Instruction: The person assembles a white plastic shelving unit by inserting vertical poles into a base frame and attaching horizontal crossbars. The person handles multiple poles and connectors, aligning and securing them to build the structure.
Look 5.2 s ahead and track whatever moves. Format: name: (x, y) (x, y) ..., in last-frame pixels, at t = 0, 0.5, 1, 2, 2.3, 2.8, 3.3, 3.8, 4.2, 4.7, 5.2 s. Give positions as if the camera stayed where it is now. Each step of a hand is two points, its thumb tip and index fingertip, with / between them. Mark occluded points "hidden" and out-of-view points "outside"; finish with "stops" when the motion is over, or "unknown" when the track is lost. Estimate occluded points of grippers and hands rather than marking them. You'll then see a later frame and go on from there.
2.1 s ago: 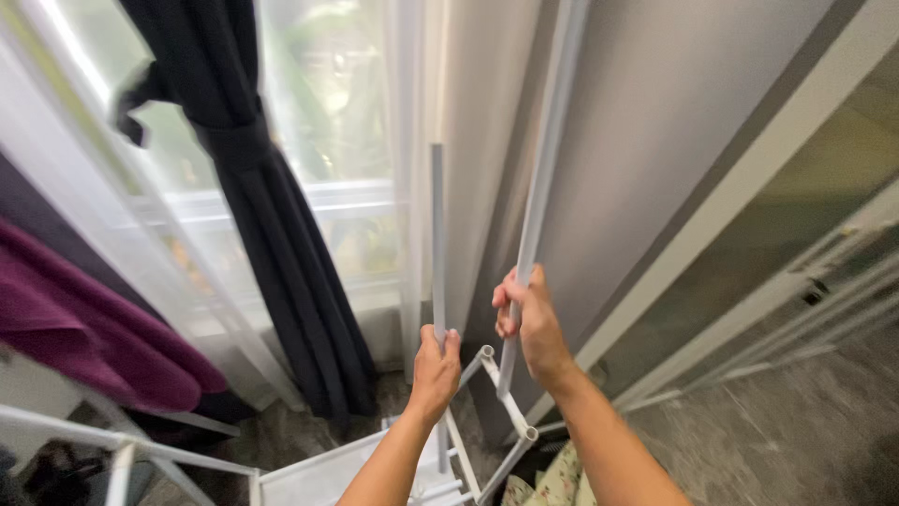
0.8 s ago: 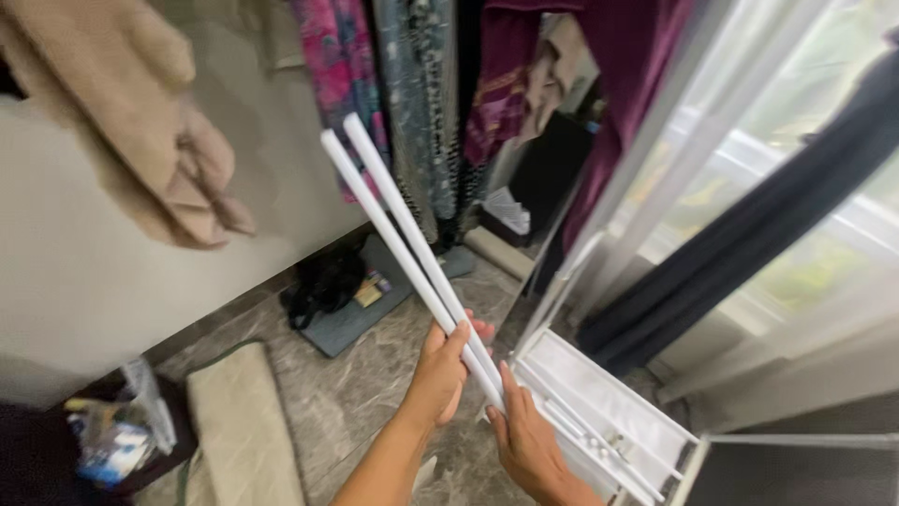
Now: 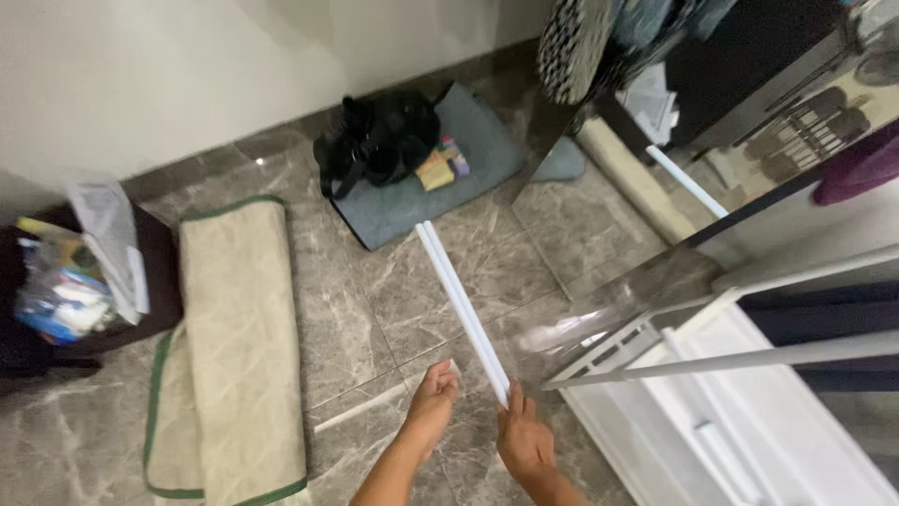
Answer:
long white pole: outside outside outside outside (741, 486) (755, 491) outside (504, 313) (458, 336) (462, 339) (465, 334)
left hand: (452, 383)/(448, 365) (460, 375)/(460, 351) (468, 384)/(479, 349) (577, 416)/(595, 404) (678, 459)/(706, 455) (679, 456)/(706, 449) outside (513, 319)/(517, 321) (457, 342)/(446, 329) (465, 355)/(456, 329) (468, 350)/(460, 328)
right hand: (499, 411)/(518, 383) (475, 385)/(491, 363) (483, 375)/(488, 356) (611, 422)/(609, 410) (739, 479)/(743, 469) (749, 481)/(753, 471) outside (538, 403)/(545, 385) (475, 379)/(477, 367) (472, 370)/(476, 357) (483, 373)/(496, 352)

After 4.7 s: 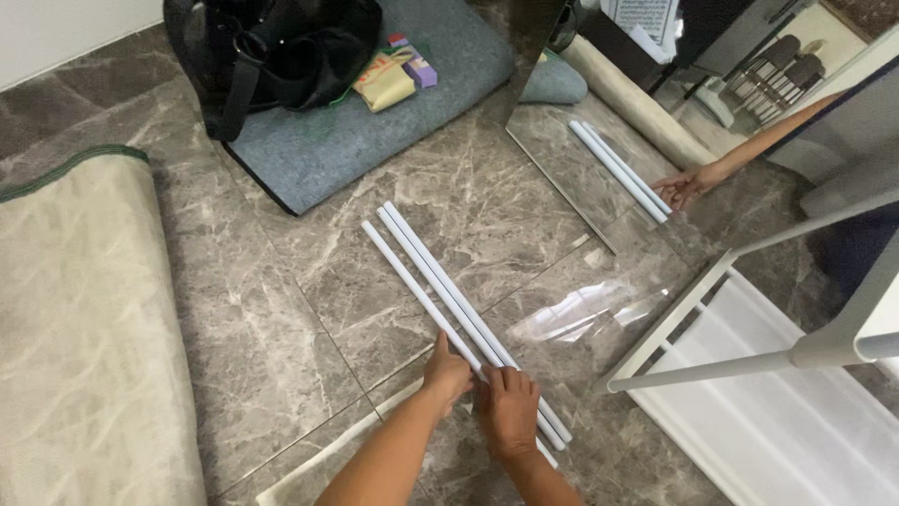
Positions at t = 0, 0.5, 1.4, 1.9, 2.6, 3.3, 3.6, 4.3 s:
pair of short white tubes: outside outside outside outside outside (678, 355) (560, 316) (516, 307)
left hand: (465, 366)/(442, 329) (466, 358)/(447, 327) (763, 363)/(768, 350) outside outside (641, 308)/(628, 309) (538, 283)/(533, 289) (461, 335)/(450, 325)
right hand: (481, 388)/(485, 367) (499, 391)/(514, 353) (777, 412)/(785, 379) outside outside (694, 405)/(689, 340) (575, 343)/(569, 307) (525, 330)/(522, 309)

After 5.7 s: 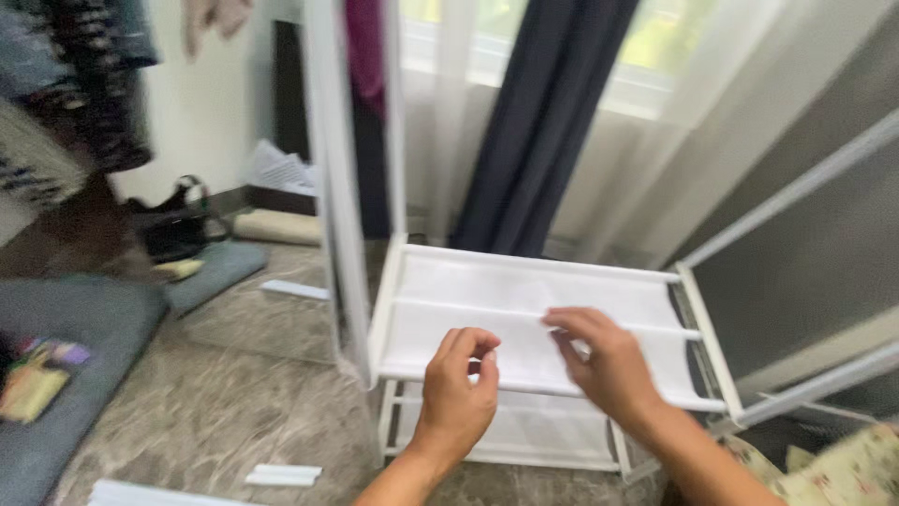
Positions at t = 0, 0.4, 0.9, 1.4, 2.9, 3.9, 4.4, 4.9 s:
handful of plastic connectors: (625, 345) (625, 345) (617, 327) (539, 366) (314, 413) hidden hidden hidden
left hand: (489, 357)/(494, 343) (609, 368)/(597, 331) (610, 364)/(612, 346) (481, 426)/(471, 409) (293, 428)/(292, 415) outside unknown
right hand: (556, 337)/(545, 314) (621, 343)/(623, 302) (614, 330)/(613, 312) (540, 374)/(529, 344) (318, 415)/(331, 399) (53, 181)/(55, 144) unknown

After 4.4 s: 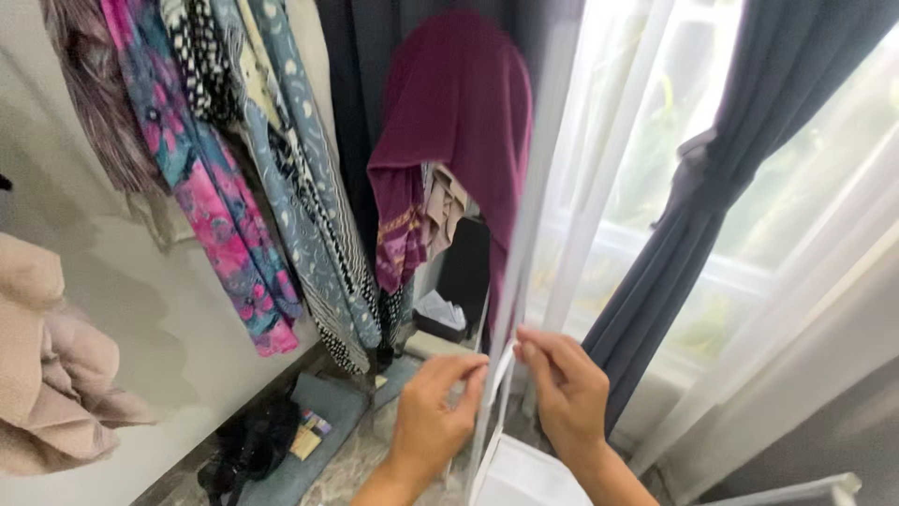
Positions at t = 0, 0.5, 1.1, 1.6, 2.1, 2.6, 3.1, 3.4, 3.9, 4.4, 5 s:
long white pole: (531, 211) (531, 211) (468, 230) (473, 239) (482, 239) (478, 234) (480, 236) (483, 236) (462, 202) (422, 233) (465, 253)
left hand: (480, 373)/(482, 359) (568, 186)/(541, 160) (485, 367)/(475, 354) (482, 418)/(469, 413) (484, 420)/(471, 414) (481, 420)/(469, 415) (482, 420)/(471, 415) (482, 419)/(469, 415) (481, 420)/(471, 413) (500, 349)/(503, 352) (506, 345)/(507, 346)
right hand: (529, 353)/(523, 335) (575, 158)/(574, 137) (500, 324)/(496, 309) (477, 354)/(479, 349) (467, 333)/(472, 357) (453, 326)/(478, 349) (449, 323)/(475, 344) (460, 330)/(473, 341) (453, 286)/(481, 308) (483, 325)/(482, 325) (504, 287)/(517, 284)

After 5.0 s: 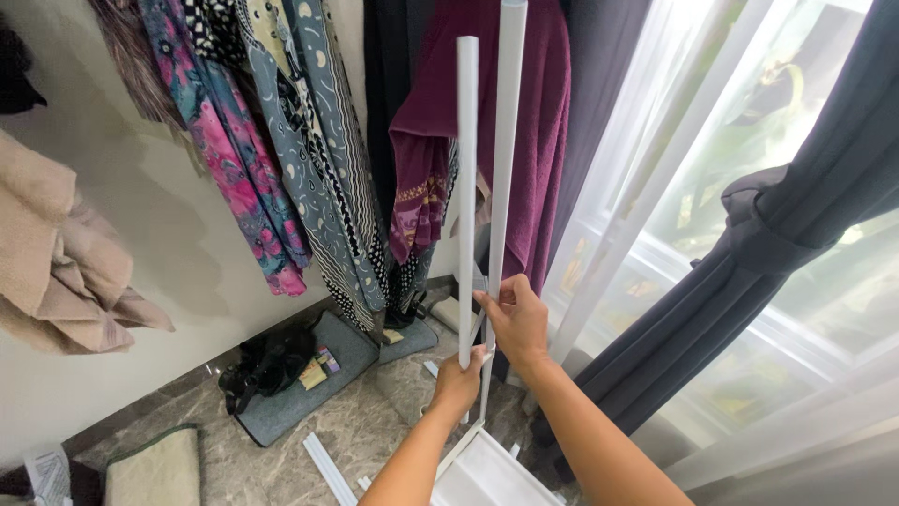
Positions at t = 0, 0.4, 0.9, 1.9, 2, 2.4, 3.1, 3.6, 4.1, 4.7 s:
long white pole: (332, 471) (332, 471) (332, 471) (332, 471) (332, 471) (332, 471) (332, 471) (332, 471) (341, 502) (354, 495)
long white pole: (336, 468) (336, 468) (336, 468) (336, 468) (336, 468) (336, 468) (336, 468) (336, 468) (345, 499) (358, 492)
long white pole: (327, 474) (327, 474) (327, 474) (327, 474) (327, 474) (327, 474) (327, 474) (327, 474) (338, 505) (351, 498)
long white pole: (466, 239) (470, 241) (383, 243) outside outside outside (354, 505) (359, 493) stops
long white pole: (500, 204) (502, 205) (433, 224) outside outside (326, 505) outside (359, 494) stops
left hand: (479, 350)/(484, 349) (475, 353)/(485, 351) (452, 369)/(460, 348) outside outside outside outside outside outside outside
right hand: (480, 293)/(497, 293) (484, 283)/(491, 275) (442, 314)/(443, 294) outside outside outside outside outside/(393, 499) outside/(389, 499) outside/(389, 500)

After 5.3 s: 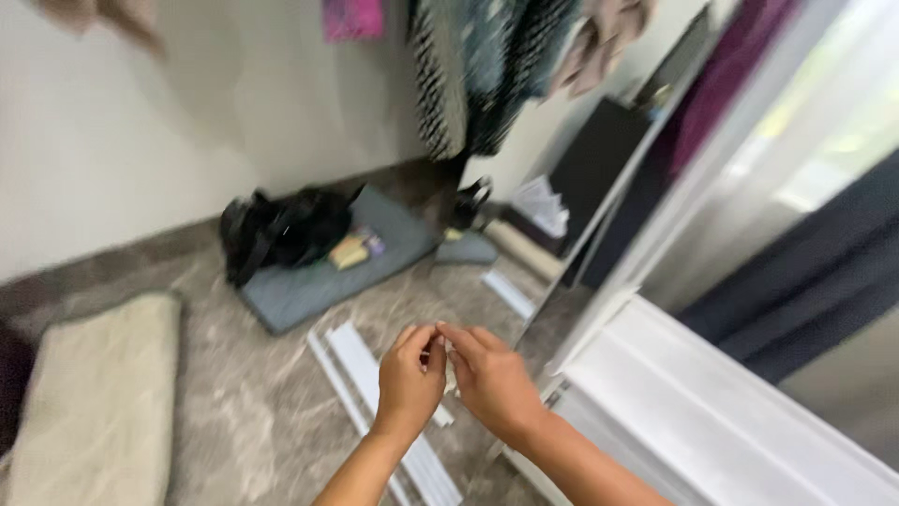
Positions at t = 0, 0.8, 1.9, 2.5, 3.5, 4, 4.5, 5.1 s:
short white tube: hidden outside (813, 13) outside outside outside (622, 192) (436, 376)
left hand: (439, 338)/(443, 332) (865, 24)/outside outside outside outside outside (617, 201)/(609, 199) (430, 384)/(435, 381)
right hand: (453, 355)/(443, 329) outside outside outside/(885, 13) outside outside (647, 234)/(627, 213) (449, 399)/(449, 387)

